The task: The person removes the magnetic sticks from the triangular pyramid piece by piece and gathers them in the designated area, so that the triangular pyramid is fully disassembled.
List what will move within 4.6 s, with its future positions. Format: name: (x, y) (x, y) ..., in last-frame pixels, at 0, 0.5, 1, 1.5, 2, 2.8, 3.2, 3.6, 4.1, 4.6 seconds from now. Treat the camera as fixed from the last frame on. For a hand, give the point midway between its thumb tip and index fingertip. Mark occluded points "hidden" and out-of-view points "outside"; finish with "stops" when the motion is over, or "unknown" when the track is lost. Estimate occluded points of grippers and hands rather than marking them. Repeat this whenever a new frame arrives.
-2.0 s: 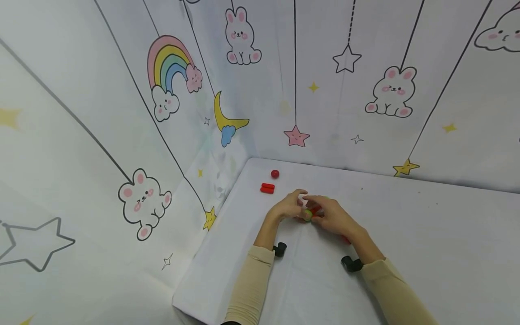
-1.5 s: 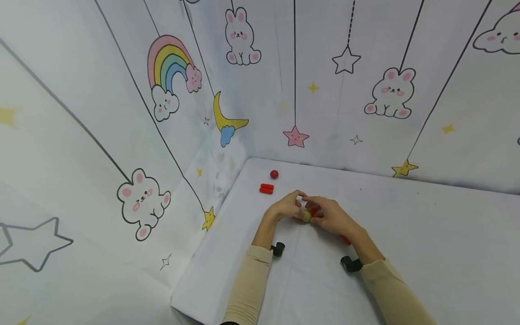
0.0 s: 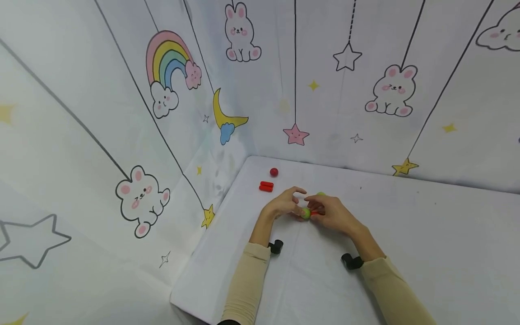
green magnetic ball: (306, 213) (301, 202) (296, 182) (291, 174) stops
left hand: (307, 204) (302, 194) (296, 177) (291, 170) (291, 167) (289, 167) (289, 167) (289, 165) (291, 169) (306, 183)
right hand: (311, 210) (314, 209) (315, 209) (314, 210) (314, 211) (315, 210) (319, 207) (327, 203) (331, 205) (329, 208)

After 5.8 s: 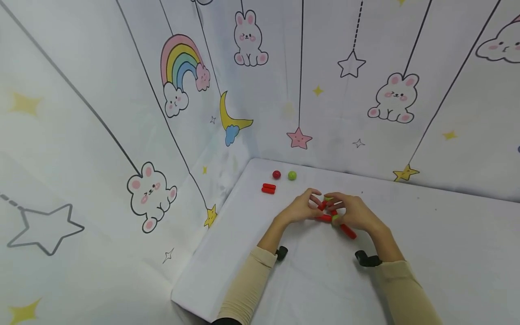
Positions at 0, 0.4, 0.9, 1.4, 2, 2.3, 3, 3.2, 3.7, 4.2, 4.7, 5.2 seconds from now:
red magnetic stick: (324, 218) (326, 217) (326, 216) (324, 215) (308, 202) (295, 198) (273, 195) (270, 194) stops
left hand: (325, 204) (325, 204) (325, 205) (320, 205) (303, 194) (290, 189) (266, 186) (263, 186) stops

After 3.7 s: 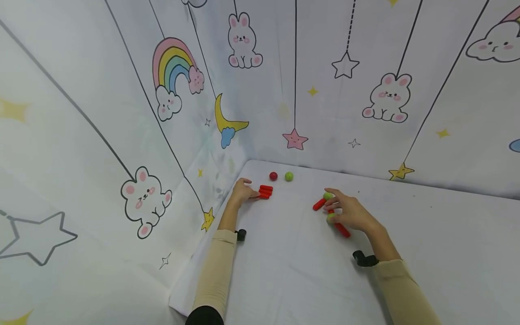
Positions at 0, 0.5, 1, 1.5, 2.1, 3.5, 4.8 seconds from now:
left hand: (256, 188) (258, 190) (258, 189) (257, 189) (254, 185) (314, 197) (313, 198)
right hand: (329, 205) (329, 206) (328, 206) (326, 207) (324, 208) (328, 187) (329, 190)

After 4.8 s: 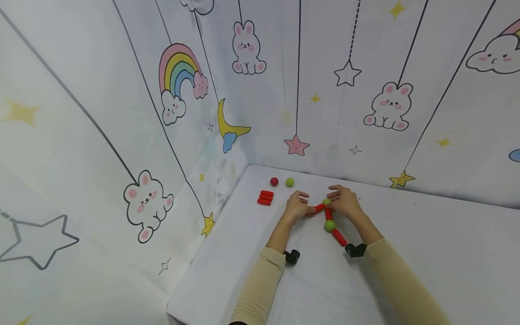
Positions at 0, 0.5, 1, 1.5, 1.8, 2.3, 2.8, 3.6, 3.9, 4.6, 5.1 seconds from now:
green magnetic ball: (327, 202) (325, 204) (325, 204) (325, 203) (325, 203) (325, 203) (325, 203) (325, 204) (326, 204) (339, 209) hidden
red magnetic stick: (318, 209) (316, 208) (310, 209) (294, 207) (282, 202) (270, 203) (263, 204) stops
red magnetic stick: (340, 237) (340, 238) (340, 237) (340, 236) (340, 236) (340, 237) (340, 237) (339, 237) (339, 238) (321, 238) (317, 233)
left hand: (314, 204) (312, 204) (304, 203) (287, 198) (275, 194) (261, 194) (254, 196) (256, 196) (255, 195) (263, 187) (273, 188)
right hand: (330, 196) (328, 197) (329, 198) (329, 198) (329, 198) (329, 198) (329, 198) (333, 202) (332, 209) (337, 210) (330, 206)

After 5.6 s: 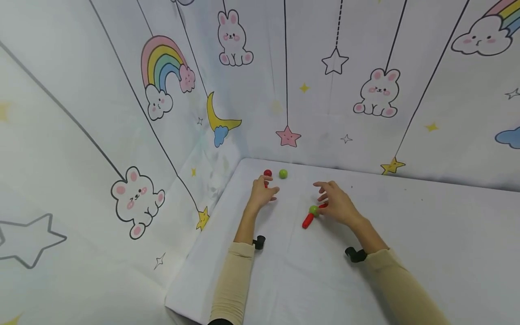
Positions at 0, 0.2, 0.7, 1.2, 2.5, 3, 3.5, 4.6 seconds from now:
red magnetic stick: (307, 220) (304, 218) (300, 208) (300, 208) (297, 206) (288, 204) (276, 200) (258, 201)
red magnetic stick: (323, 206) hidden hidden hidden (319, 219) stops
left hand: (277, 184) (281, 186) (295, 197) (298, 198) (292, 195) (286, 194) (271, 190) (252, 192)

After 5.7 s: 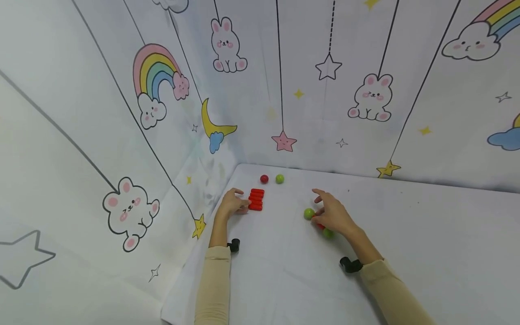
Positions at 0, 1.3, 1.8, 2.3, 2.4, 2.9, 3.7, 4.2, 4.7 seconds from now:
green magnetic ball: (309, 214) (305, 216) (304, 217) (302, 216) (302, 217) (293, 202) (291, 181) stops
left hand: (248, 198) (304, 206) (307, 210) (305, 210) (305, 210) (295, 196) (292, 176) stops
right hand: (314, 206) (315, 208) (315, 208) (313, 209) (313, 209) (314, 210) (314, 214) (313, 216) (322, 217)

